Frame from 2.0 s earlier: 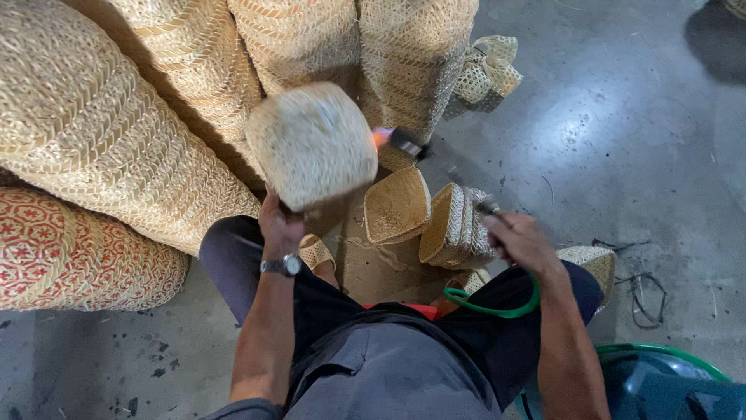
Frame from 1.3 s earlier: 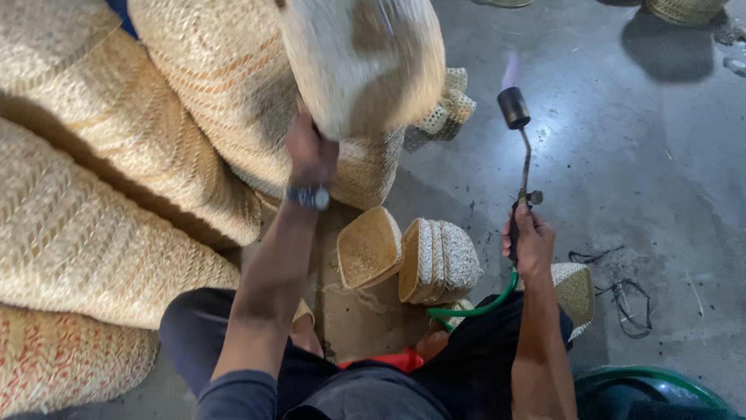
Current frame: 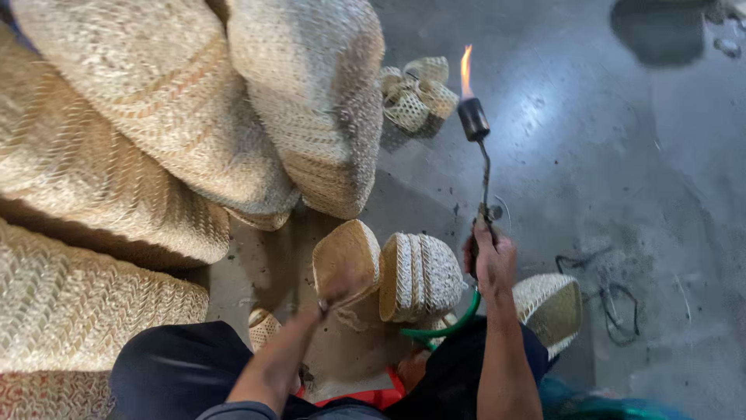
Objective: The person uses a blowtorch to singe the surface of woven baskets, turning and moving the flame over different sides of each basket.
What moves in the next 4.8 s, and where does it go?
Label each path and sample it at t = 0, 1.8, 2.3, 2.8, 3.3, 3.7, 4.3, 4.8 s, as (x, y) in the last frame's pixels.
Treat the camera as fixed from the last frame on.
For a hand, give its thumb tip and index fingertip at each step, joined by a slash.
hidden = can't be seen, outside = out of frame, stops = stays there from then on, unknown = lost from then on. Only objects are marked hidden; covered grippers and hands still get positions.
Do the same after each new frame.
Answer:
gas blowtorch with green hose: (485, 184) hidden hidden (346, 141) (278, 289) (275, 290) (274, 286) (328, 264)
square woven basket with white loop: (346, 262) (326, 289) (318, 257) (275, 230) (266, 220) (264, 220) (272, 231) (261, 225)
left hand: (373, 266)/(357, 242) (267, 347)/(268, 298) (279, 312)/(285, 299) (252, 291)/(247, 278) (256, 291)/(251, 275) (253, 293)/(252, 279) (261, 297)/(258, 286) (251, 293)/(245, 280)

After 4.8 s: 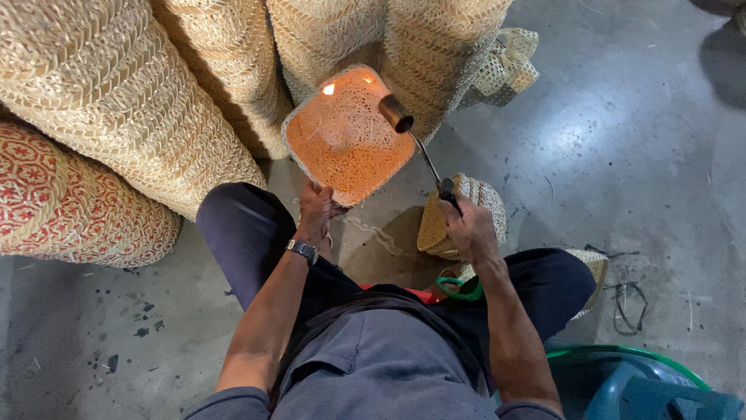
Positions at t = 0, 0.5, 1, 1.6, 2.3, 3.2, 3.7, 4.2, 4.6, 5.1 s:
gas blowtorch with green hose: (430, 163) (437, 167) (436, 173) (414, 160) (419, 177) (434, 170) (430, 160) (431, 115) (411, 136) (462, 124)
square woven basket with white loop: (349, 134) (337, 122) (320, 108) (343, 118) (324, 112) (331, 117) (376, 144) (384, 199) (390, 206) (400, 183)
left hand: (331, 186)/(327, 175) (326, 178)/(320, 160) (317, 170)/(306, 151) (334, 178)/(325, 166) (323, 174)/(312, 161) (318, 172)/(314, 158) (326, 154)/(324, 157) (380, 154)/(380, 140) (389, 171)/(391, 153) (370, 195)/(338, 161)
right hand: (442, 203)/(445, 201) (448, 205)/(450, 200) (449, 212)/(451, 209) (425, 200)/(426, 198) (435, 220)/(436, 211) (450, 211)/(452, 206) (451, 205)/(454, 197) (429, 180)/(457, 166) (425, 187)/(449, 178) (464, 178)/(481, 173)

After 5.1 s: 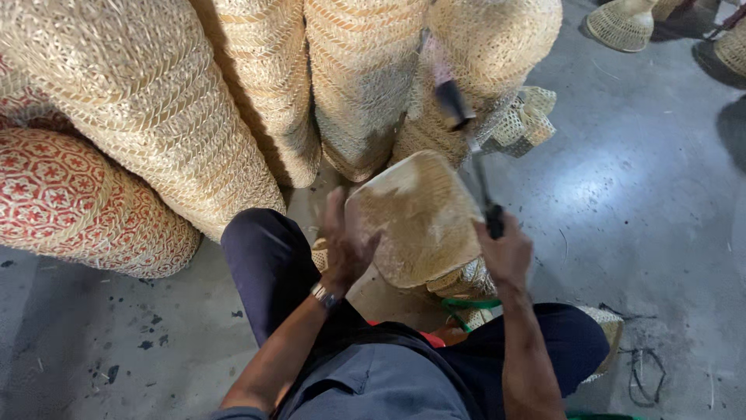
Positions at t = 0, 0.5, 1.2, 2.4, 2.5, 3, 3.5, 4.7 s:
gas blowtorch with green hose: (478, 169) (525, 166) (417, 207) (419, 194) (419, 208) (417, 194) (449, 223) (467, 202)
square woven basket with white loop: (415, 219) (423, 193) (397, 164) (373, 151) (363, 148) (364, 141) (348, 127) (386, 164)
left hand: (386, 229)/(358, 194) (377, 233)/(382, 223) (362, 210)/(363, 204) (350, 206)/(345, 193) (346, 203)/(338, 190) (347, 198)/(342, 189) (327, 178)/(319, 166) (341, 152)/(336, 140)
right hand: (477, 220)/(494, 217) (505, 220)/(512, 221) (437, 251)/(437, 243) (427, 240)/(435, 241) (432, 245)/(441, 247) (426, 237)/(433, 241) (461, 264)/(465, 263) (483, 249)/(478, 248)

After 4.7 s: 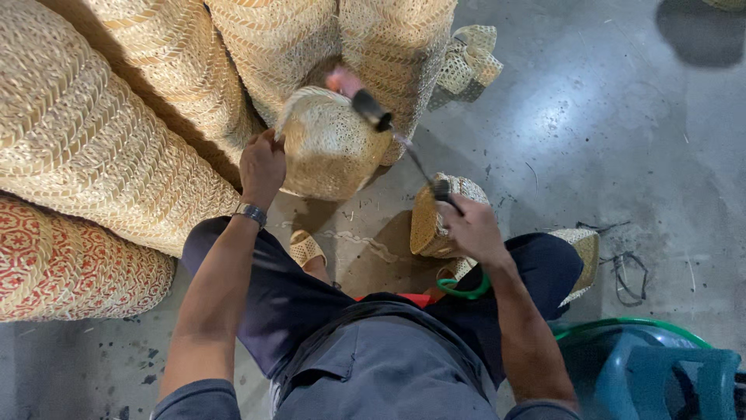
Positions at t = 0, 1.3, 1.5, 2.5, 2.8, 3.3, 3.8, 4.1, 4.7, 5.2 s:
gas blowtorch with green hose: (416, 161) (426, 179) (424, 177) (445, 163) (446, 165) (434, 183) (435, 179) (444, 164) (425, 168) (400, 187)
square woven basket with white loop: (332, 142) (318, 161) (310, 167) (282, 158) (272, 144) (267, 121) (275, 131) (284, 144) (301, 150) (312, 156)
left hand: (282, 141)/(275, 130) (293, 151)/(297, 149) (272, 143)/(276, 148) (202, 129)/(214, 131) (192, 133)/(208, 123) (192, 139)/(217, 123) (198, 139)/(220, 125) (207, 139)/(225, 126) (244, 140)/(251, 149) (270, 159)/(284, 158)
right hand: (440, 204)/(438, 204) (453, 212)/(461, 234) (461, 207)/(471, 232) (485, 195)/(491, 219) (486, 199)/(490, 222) (475, 210)/(484, 234) (469, 206)/(481, 231) (475, 196)/(482, 220) (459, 196)/(471, 222) (443, 209)/(451, 223)

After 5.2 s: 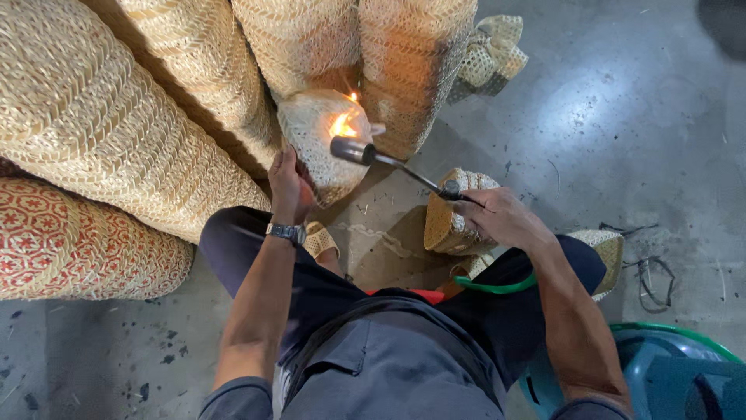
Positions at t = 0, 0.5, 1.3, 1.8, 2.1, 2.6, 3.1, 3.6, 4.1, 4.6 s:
gas blowtorch with green hose: (415, 177) (428, 169) (444, 157) (427, 186) (462, 140) (594, 126) (583, 114) (557, 104) (558, 98) (565, 105)
square woven basket with white loop: (326, 145) (304, 136) (302, 125) (288, 109) (329, 142) outside outside outside outside outside
left hand: (285, 147)/(299, 146) (262, 161)/(276, 148) (236, 138)/(252, 148) (242, 145)/(256, 128) (279, 161)/(292, 149) (322, 70)/(337, 54) outside outside unknown
right hand: (458, 201)/(466, 216) (461, 206)/(459, 212) (481, 184)/(495, 212) (465, 212)/(467, 225) (492, 184)/(484, 191) (581, 162)/(566, 177) (571, 149)/(555, 159) (551, 138)/(534, 154) (554, 133)/(537, 153) (558, 134)/(540, 152)

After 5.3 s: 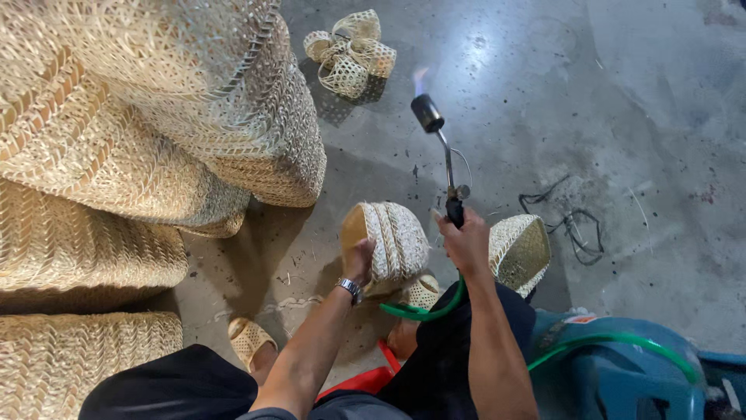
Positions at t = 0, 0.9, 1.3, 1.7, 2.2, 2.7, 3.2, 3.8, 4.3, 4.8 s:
gas blowtorch with green hose: (449, 169) (439, 179) (457, 193) (446, 210) (427, 208) (408, 219) (281, 315) (317, 264) (338, 283) (309, 261)
small square woven basket: (364, 245) (373, 230) (369, 236) (354, 261) (352, 266) (304, 264) (278, 259) (266, 255) (230, 248) (236, 239)
small woven basket with striped rim: (402, 241) (431, 233) (423, 226) (399, 212) stops
left hand: (375, 237)/(377, 241) (401, 239)/(405, 253) (355, 256)/(358, 264) (362, 330)/(370, 321) (308, 316)/(278, 290) (295, 322)/(296, 306) (263, 317)/(245, 297) (260, 322)/(242, 302) (238, 317)/(223, 301) (244, 311)/(227, 295)
right hand: (437, 214)/(446, 225) (410, 225)/(445, 218) (430, 224)/(452, 227) (415, 256)/(434, 255) (411, 265)/(426, 260) (413, 264)/(414, 268) (334, 339)/(342, 326) (351, 304)/(367, 296) (376, 322)/(380, 308) (342, 308)/(354, 295)

